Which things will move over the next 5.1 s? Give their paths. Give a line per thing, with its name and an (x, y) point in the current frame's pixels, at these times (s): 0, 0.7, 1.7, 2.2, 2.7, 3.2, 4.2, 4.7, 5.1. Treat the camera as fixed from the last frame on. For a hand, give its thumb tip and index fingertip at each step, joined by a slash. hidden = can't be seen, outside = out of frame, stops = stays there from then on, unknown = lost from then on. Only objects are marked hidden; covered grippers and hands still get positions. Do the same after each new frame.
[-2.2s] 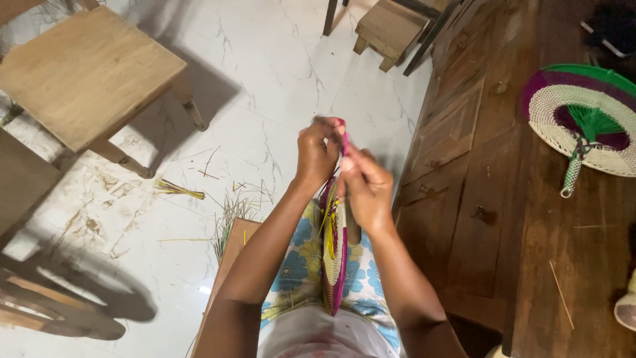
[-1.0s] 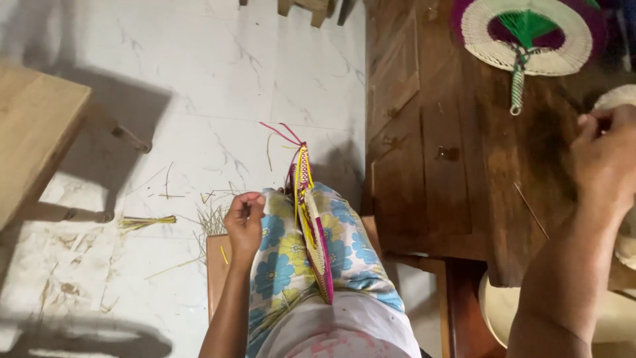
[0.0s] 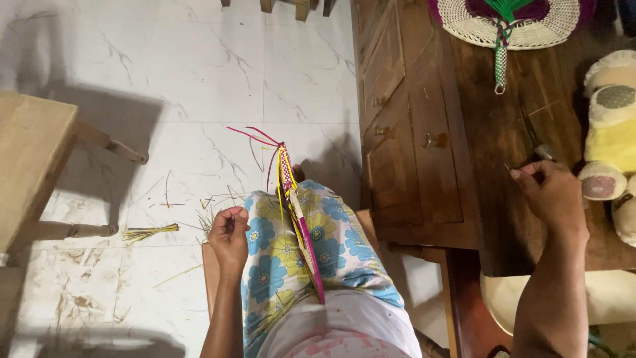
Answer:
magenta, yellow and cream woven fan: (299, 221) (299, 221) (293, 239) (285, 239) stops
left hand: (242, 212)/(241, 210) (250, 181)/(235, 163) (247, 190)/(251, 174) (235, 197)/(236, 183) (237, 200)/(237, 183) (240, 196)/(240, 181) (242, 196)/(244, 182) (239, 197)/(241, 184) (234, 199)/(235, 184)
right hand: (515, 172)/(522, 178) (580, 171)/(573, 170) (273, 189)/(275, 199) (259, 204)/(263, 214) (257, 201)/(263, 211) (257, 200)/(265, 211) (260, 199)/(268, 208) (256, 193)/(264, 201) (253, 199)/(259, 203)

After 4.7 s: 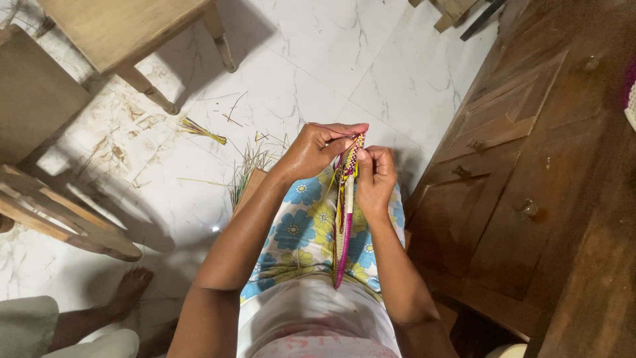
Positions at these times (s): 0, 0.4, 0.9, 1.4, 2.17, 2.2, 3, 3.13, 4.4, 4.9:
right hand: (363, 150)/(364, 162) (356, 154)/(358, 161) (349, 162)/(356, 164) (356, 156)/(356, 161) (358, 158)/(355, 171) (358, 158)/(356, 170) (354, 156)/(358, 170) (355, 157)/(358, 172) (354, 155)/(355, 168) (358, 151)/(359, 158)

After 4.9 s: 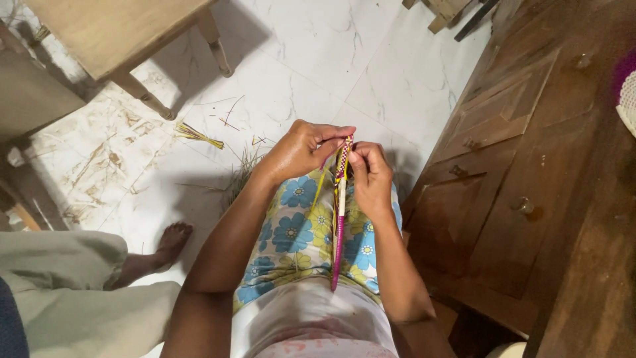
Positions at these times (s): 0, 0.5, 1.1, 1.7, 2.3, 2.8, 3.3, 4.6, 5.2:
left hand: (339, 147)/(353, 136) (342, 136)/(349, 141) (342, 123)/(344, 132) (348, 168)/(344, 167) (328, 199)/(327, 191) (353, 259)/(354, 262) (348, 263)/(348, 269) (341, 237)/(347, 238) (328, 229)/(333, 226)
right hand: (353, 153)/(354, 160) (352, 154)/(354, 160) (352, 155)/(354, 161) (356, 156)/(355, 161) (353, 208)/(360, 209) (364, 239)/(366, 232) (363, 235)/(364, 229) (354, 220)/(359, 219) (360, 218)/(365, 219)

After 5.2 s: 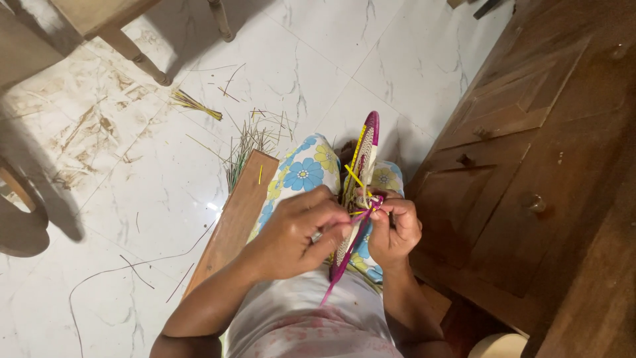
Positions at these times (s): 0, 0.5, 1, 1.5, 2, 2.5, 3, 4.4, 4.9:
magenta, yellow and cream woven fan: (358, 194) (358, 202) (366, 211) (357, 205) (351, 202) (349, 201) (351, 201) stops
left hand: (347, 225)/(351, 221) (356, 203)/(356, 183) (360, 156)/(357, 153) (374, 135)/(365, 169) (364, 151)/(364, 147) (362, 124)/(363, 123) (366, 122)/(366, 123) (383, 145)/(378, 144) (381, 145)/(377, 140)
right hand: (376, 210)/(379, 211) (385, 185)/(389, 188) (409, 148)/(410, 156) (384, 153)/(384, 159) (368, 155)/(371, 164) (366, 157)/(370, 168) (366, 160)/(370, 172) (368, 157)/(380, 156) (371, 160)/(371, 163)

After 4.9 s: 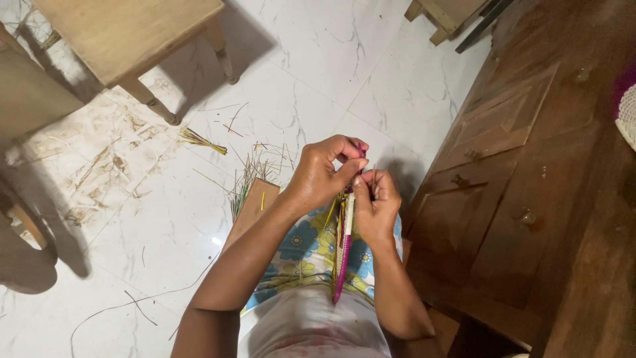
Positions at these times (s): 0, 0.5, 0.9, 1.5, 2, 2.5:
magenta, yellow and cream woven fan: (345, 221) (342, 218) (344, 219) (341, 214) (333, 204) (341, 209)
thin needle-like stick: hidden (366, 196) hidden hidden hidden (368, 164)
left hand: (365, 163)/(362, 159) (358, 153)/(356, 149) (360, 166)/(358, 149) (355, 147)/(354, 142) (336, 142)/(339, 126) (350, 152)/(354, 134)
right hand: (361, 179)/(361, 182) (354, 199)/(357, 209) (350, 198)/(353, 198) (351, 186)/(354, 198) (363, 195)/(365, 200) (344, 166)/(355, 161)

